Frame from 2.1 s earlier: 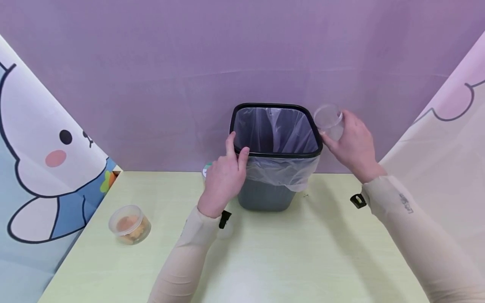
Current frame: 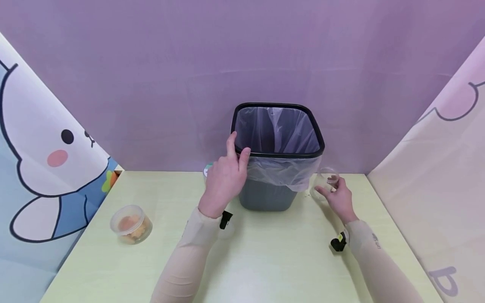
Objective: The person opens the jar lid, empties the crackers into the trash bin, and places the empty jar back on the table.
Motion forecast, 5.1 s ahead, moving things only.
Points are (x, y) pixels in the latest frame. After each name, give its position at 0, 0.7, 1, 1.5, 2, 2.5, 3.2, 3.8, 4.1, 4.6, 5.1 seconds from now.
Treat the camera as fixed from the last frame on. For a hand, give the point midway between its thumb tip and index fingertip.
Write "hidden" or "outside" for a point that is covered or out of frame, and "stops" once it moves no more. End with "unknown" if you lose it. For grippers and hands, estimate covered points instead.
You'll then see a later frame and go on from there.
clear jar of crackers: hidden hidden (219, 187) (219, 187) (217, 186) (217, 187) (222, 203) (248, 235) (257, 243) stops
jar lid with tomato label: (208, 170) (208, 170) (208, 170) (208, 170) (215, 172) (215, 172) (221, 186) (249, 219) (260, 227) stops
left hand: (239, 140) (233, 143) (227, 154) (213, 165) (213, 173) (212, 174) (217, 188) (246, 221) (256, 229) (258, 230) (260, 231)
right hand: (323, 183) (324, 182) (328, 186) (333, 200) (321, 207) (302, 217) (281, 227) (266, 237) (262, 238) (257, 234) (256, 237)

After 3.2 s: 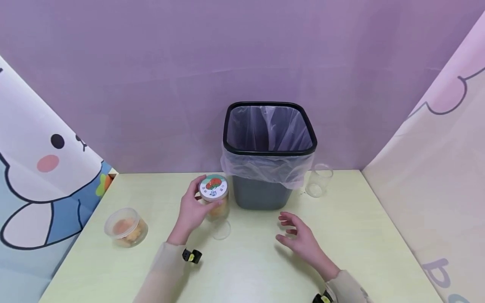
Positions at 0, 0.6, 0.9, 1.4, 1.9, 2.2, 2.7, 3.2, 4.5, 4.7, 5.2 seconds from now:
clear jar of crackers: (217, 204) (243, 234) (253, 242) stops
jar lid with tomato label: (214, 187) (242, 219) (253, 227) (255, 228) (254, 228) (254, 228) (254, 230) (253, 229) stops
left hand: (212, 188) (241, 221) (252, 228) (254, 229) (256, 230) (256, 230) (256, 231) (255, 230) stops
right hand: (277, 225) (262, 236) (258, 236) (253, 233) (253, 236) (252, 235) (252, 236) (251, 236) (253, 235) stops

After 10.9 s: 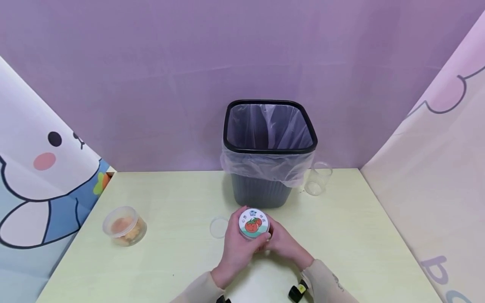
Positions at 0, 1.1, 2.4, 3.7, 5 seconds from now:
jar lid with tomato label: (253, 223) (253, 225) (253, 226) (229, 213) (199, 215)
left hand: (256, 220) (262, 219) (258, 224) (229, 208) (197, 206)

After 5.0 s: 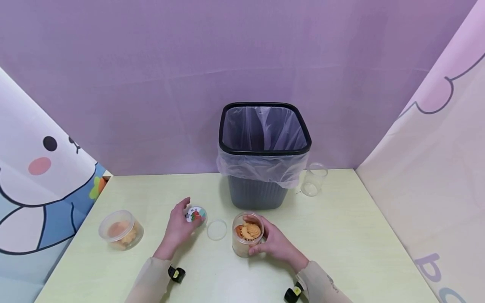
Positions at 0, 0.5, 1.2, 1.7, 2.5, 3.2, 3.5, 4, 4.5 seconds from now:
clear jar of crackers: (248, 235) (247, 235) (248, 235) (247, 235) (248, 235) (248, 235) (247, 235) (261, 229) (289, 210)
left hand: (194, 208) (197, 189) (222, 154) (234, 152) (230, 144) (225, 136) stops
right hand: (245, 234) (245, 234) (245, 234) (245, 234) (245, 234) (245, 234) (245, 234) (260, 227) (288, 209)

